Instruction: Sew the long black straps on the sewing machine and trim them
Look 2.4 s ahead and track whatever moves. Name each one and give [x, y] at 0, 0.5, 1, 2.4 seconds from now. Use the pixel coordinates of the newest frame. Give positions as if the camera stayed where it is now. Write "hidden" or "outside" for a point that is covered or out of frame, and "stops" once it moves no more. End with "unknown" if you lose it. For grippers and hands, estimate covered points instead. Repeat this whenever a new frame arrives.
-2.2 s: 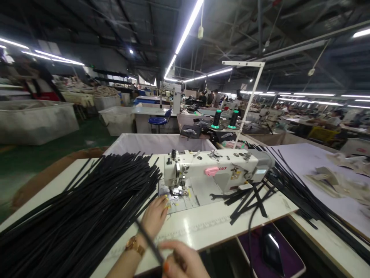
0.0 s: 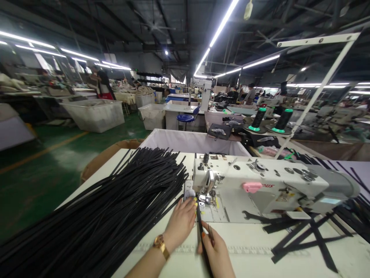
long black strap: [200, 228] [200, 228] [201, 227] [205, 252]
long black strap: [195, 156] [192, 170] [188, 188] [179, 198]
small thread snips: [211, 234] hidden hidden [192, 208]

